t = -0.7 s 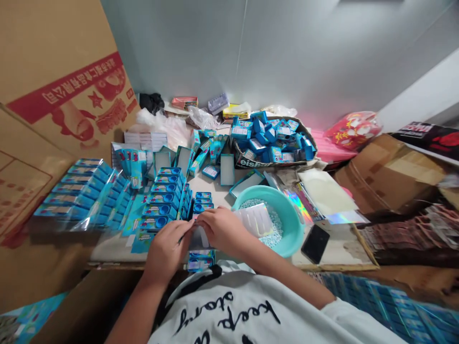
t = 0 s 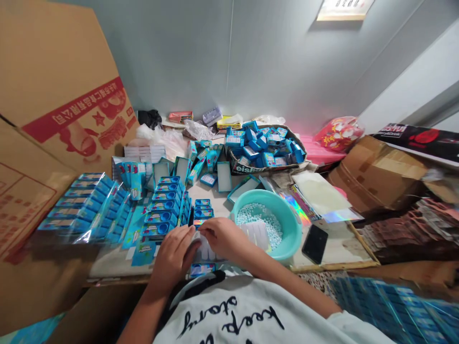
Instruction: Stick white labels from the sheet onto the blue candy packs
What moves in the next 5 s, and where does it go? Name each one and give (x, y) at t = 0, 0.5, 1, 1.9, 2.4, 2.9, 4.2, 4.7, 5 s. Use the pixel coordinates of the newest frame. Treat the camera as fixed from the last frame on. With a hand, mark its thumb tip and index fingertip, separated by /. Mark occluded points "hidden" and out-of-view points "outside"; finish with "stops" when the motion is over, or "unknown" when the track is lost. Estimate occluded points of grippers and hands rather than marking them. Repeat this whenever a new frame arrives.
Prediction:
sheet of white labels: (244, 236) (247, 233) (269, 218) (267, 222) stops
small white label: hidden hidden (196, 232) (201, 225) (202, 220) (202, 210) (203, 215) hidden hidden
left hand: (195, 244)/(196, 230) (197, 248)/(202, 236) (198, 235)/(191, 232) (203, 230)/(203, 228) (200, 222)/(202, 221) (195, 212)/(197, 215) (194, 217)/(193, 216) (200, 248)/(200, 245) (199, 244)/(203, 242)
right hand: (203, 230)/(199, 237) (205, 228)/(199, 234) (252, 197)/(250, 193) (203, 220)/(202, 219) (206, 214)/(210, 216) (209, 205)/(211, 211) (208, 211)/(213, 209) (215, 225)/(217, 220) (204, 237)/(216, 225)

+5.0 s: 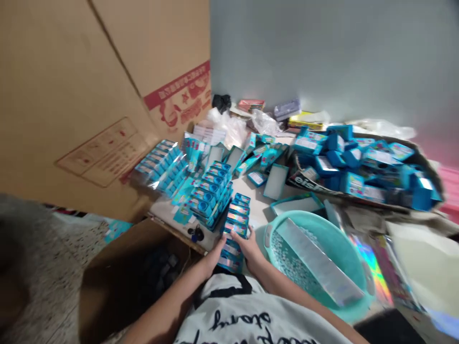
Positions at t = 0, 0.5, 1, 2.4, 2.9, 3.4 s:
sheet of white labels: (319, 260) (319, 260) (319, 260) (319, 260) (319, 260) (312, 242)
tray of blue candy packs: (235, 231) (233, 233) (229, 223) (213, 240) hidden hidden
tray of blue candy packs: (210, 186) (210, 186) (210, 186) (209, 190) (232, 218) (232, 218)
left hand: (226, 233)/(231, 233) (227, 250)/(228, 238) (226, 233)/(228, 224) (199, 195)/(208, 186) (224, 225)/(224, 214) (221, 221)/(213, 201)
right hand: (233, 230)/(248, 224) (231, 238)/(236, 232) (226, 220)/(233, 216) (213, 187)/(222, 180) (239, 216)/(246, 200) (317, 246)/(310, 230)

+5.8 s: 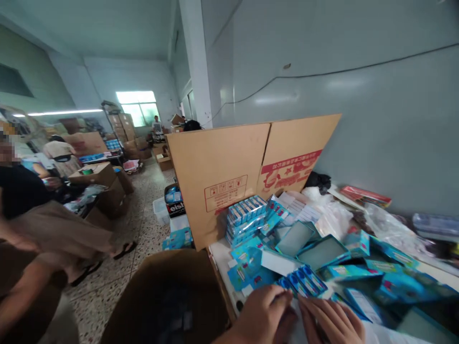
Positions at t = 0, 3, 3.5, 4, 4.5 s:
sheet of white labels: (293, 325) hidden hidden (366, 342) hidden

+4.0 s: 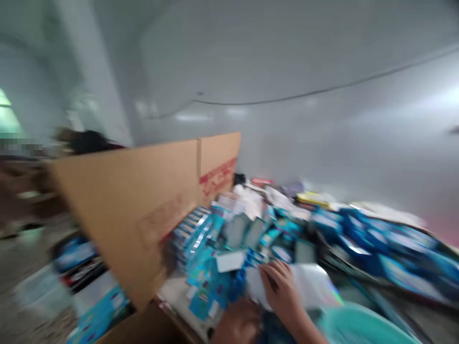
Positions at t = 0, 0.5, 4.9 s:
sheet of white labels: (296, 285) (400, 303) hidden
right hand: (263, 271)/(257, 271) (436, 311)/(426, 299) unknown

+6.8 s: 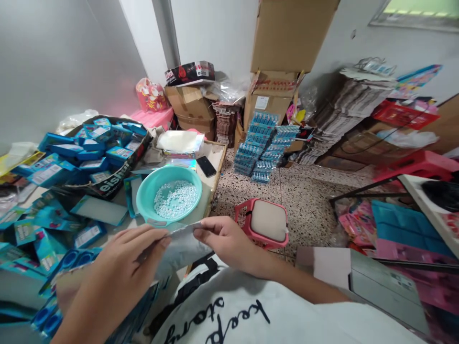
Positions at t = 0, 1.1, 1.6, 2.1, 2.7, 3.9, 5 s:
sheet of white labels: (176, 250) (87, 288) hidden hidden (134, 213) (123, 197) (43, 249)
small white label: hidden hidden hidden (85, 294) (122, 278) (139, 285) (139, 285)
left hand: (169, 242)/(171, 235) (140, 245)/(132, 234) unknown
right hand: (192, 231)/(197, 244) (114, 215)/(115, 219) unknown

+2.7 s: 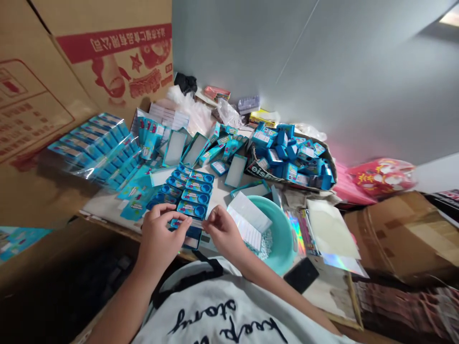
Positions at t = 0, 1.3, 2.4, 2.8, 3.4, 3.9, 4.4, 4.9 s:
sheet of white labels: (247, 220) (263, 205) (225, 175) (192, 190) (172, 218) (173, 223) (255, 220) (265, 212)
small white label: (196, 223) (188, 241) (188, 241) (188, 241) (188, 241) (188, 241) (188, 241) hidden
small white label: hidden hidden hidden hidden hidden hidden (192, 213) (206, 212)
left hand: (189, 216)/(185, 219) (154, 216)/(146, 208) (206, 216)/(203, 193) (196, 222)/(211, 199) (197, 224)/(211, 196) (199, 238)/(211, 225) (187, 210)/(179, 206) (200, 207)/(193, 208)
right hand: (205, 224)/(212, 223) (269, 221)/(262, 214) (227, 235)/(233, 196) (226, 230)/(219, 239) (214, 232)/(211, 236) (228, 214)/(225, 230) (286, 227)/(292, 219) (216, 207)/(214, 219)

